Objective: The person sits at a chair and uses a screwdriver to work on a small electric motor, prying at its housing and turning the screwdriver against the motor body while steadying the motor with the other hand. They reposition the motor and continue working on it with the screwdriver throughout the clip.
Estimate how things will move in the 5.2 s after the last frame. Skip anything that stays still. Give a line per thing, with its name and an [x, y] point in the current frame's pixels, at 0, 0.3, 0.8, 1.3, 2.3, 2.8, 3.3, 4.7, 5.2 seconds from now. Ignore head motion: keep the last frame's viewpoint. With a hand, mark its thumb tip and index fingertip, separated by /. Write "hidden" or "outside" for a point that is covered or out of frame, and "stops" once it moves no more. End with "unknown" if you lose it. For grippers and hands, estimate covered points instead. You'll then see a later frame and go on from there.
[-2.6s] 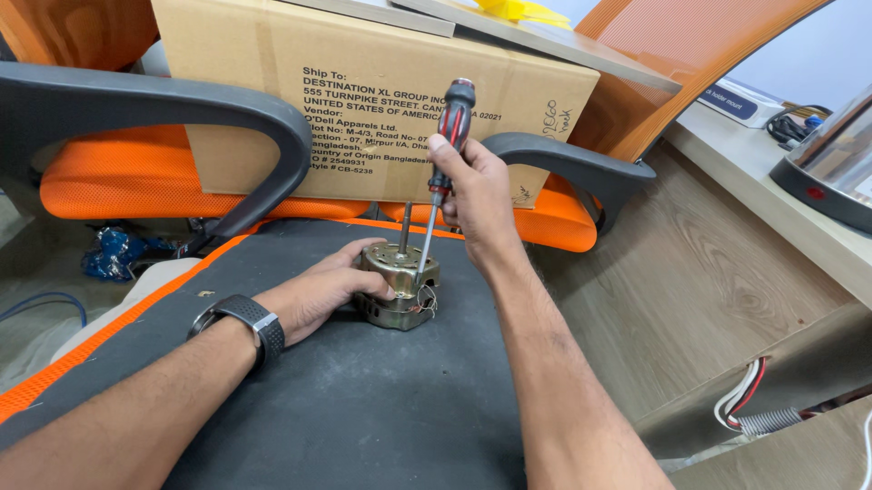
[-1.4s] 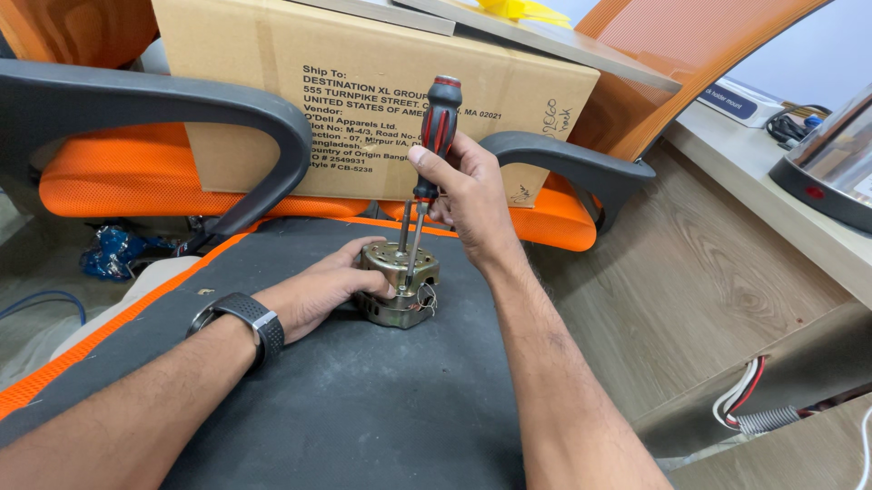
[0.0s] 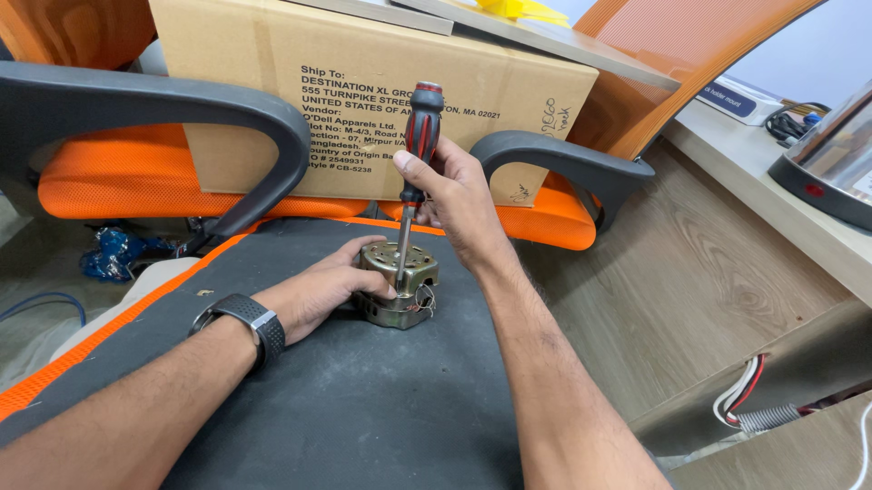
red and black screwdriver: [414, 188] [412, 189] [414, 194] [417, 190] [418, 188] [413, 185] [414, 189] [380, 183] [397, 179]
small metal electric motor: [396, 286] [398, 285] [396, 286] [395, 283] [392, 282] [393, 282] [387, 282] [352, 281] [353, 282]
left hand: [394, 292]/[388, 243] [394, 291]/[390, 244] [392, 294]/[388, 244] [405, 302]/[385, 246] [400, 297]/[385, 248] [397, 299]/[408, 259] [410, 298]/[390, 253] [371, 299]/[361, 241] [377, 300]/[369, 244]
right hand: [401, 155]/[401, 158] [401, 156]/[398, 159] [401, 173]/[403, 165] [420, 158]/[410, 160] [420, 169]/[407, 155] [418, 169]/[402, 154] [396, 169]/[396, 167] [369, 175]/[375, 157] [372, 182]/[387, 161]

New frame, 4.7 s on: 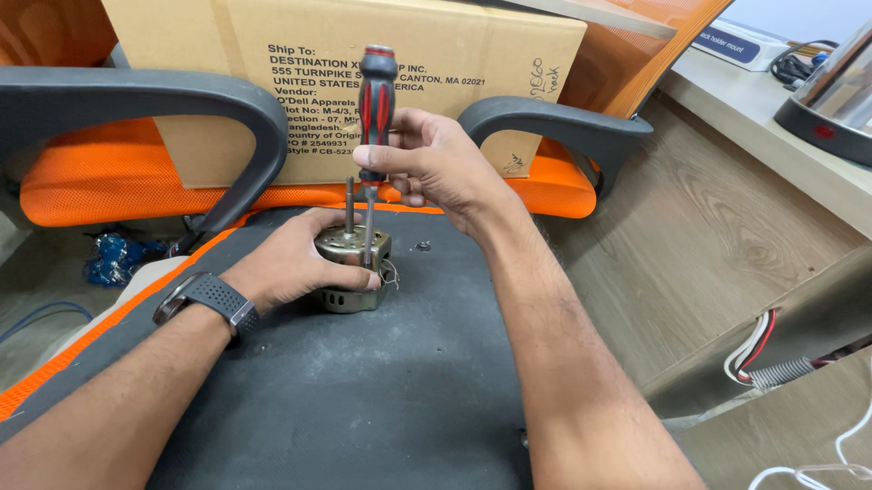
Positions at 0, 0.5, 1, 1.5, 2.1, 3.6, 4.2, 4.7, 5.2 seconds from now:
red and black screwdriver: [372, 166] [388, 160] [404, 167] [400, 173] [396, 173] [399, 172] stops
right hand: [359, 158]/[364, 140] [363, 166]/[377, 143] [379, 160]/[395, 151] [393, 158]/[389, 138] [392, 165]/[393, 147] [400, 168]/[391, 140] [397, 164]/[398, 138] [398, 169]/[395, 139] [395, 162]/[400, 145]

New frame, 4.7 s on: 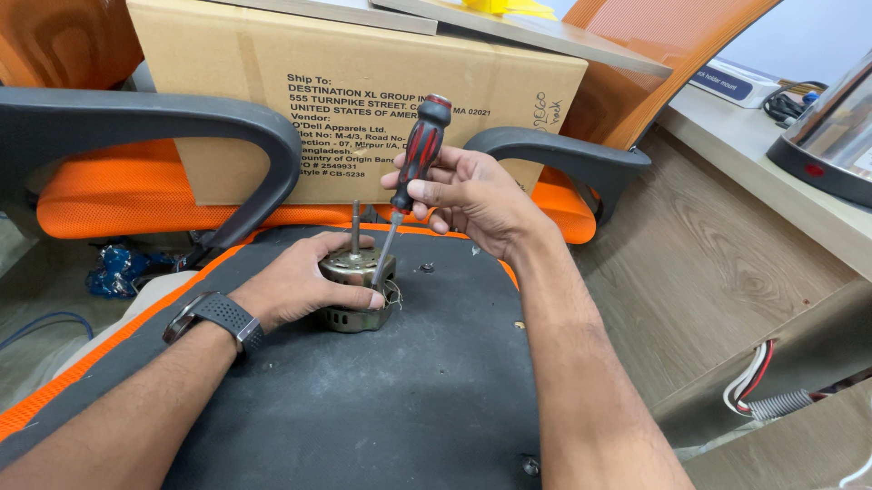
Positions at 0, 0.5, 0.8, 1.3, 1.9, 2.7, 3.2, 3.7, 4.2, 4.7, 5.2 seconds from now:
left hand: [377, 304]/[370, 248] [377, 304]/[368, 246] [375, 301]/[371, 246] [364, 291]/[366, 218] [381, 309]/[368, 249] stops

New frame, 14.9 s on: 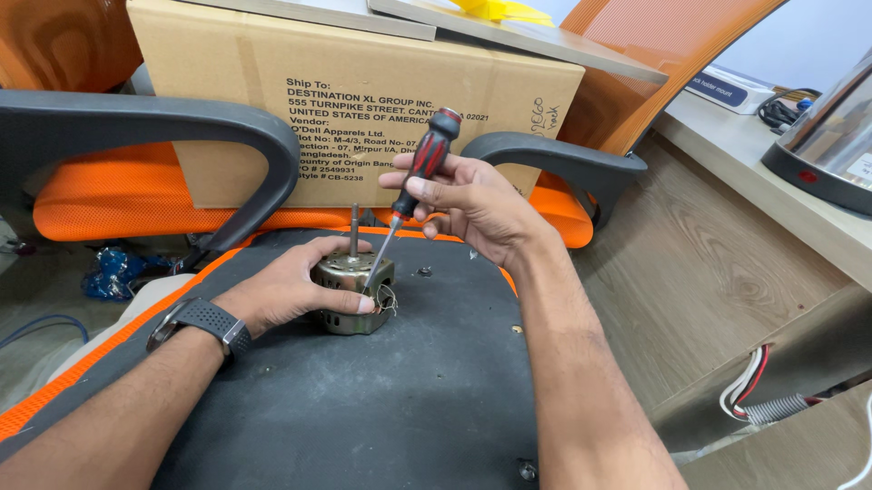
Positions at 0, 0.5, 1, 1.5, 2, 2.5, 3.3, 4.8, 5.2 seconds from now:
right hand: [410, 186]/[396, 164] [408, 182]/[411, 171] [417, 180]/[405, 160] [409, 181]/[404, 162] [405, 180]/[404, 165] [411, 182]/[400, 163] [409, 179]/[417, 168] [413, 178]/[422, 170] [417, 175]/[423, 164]

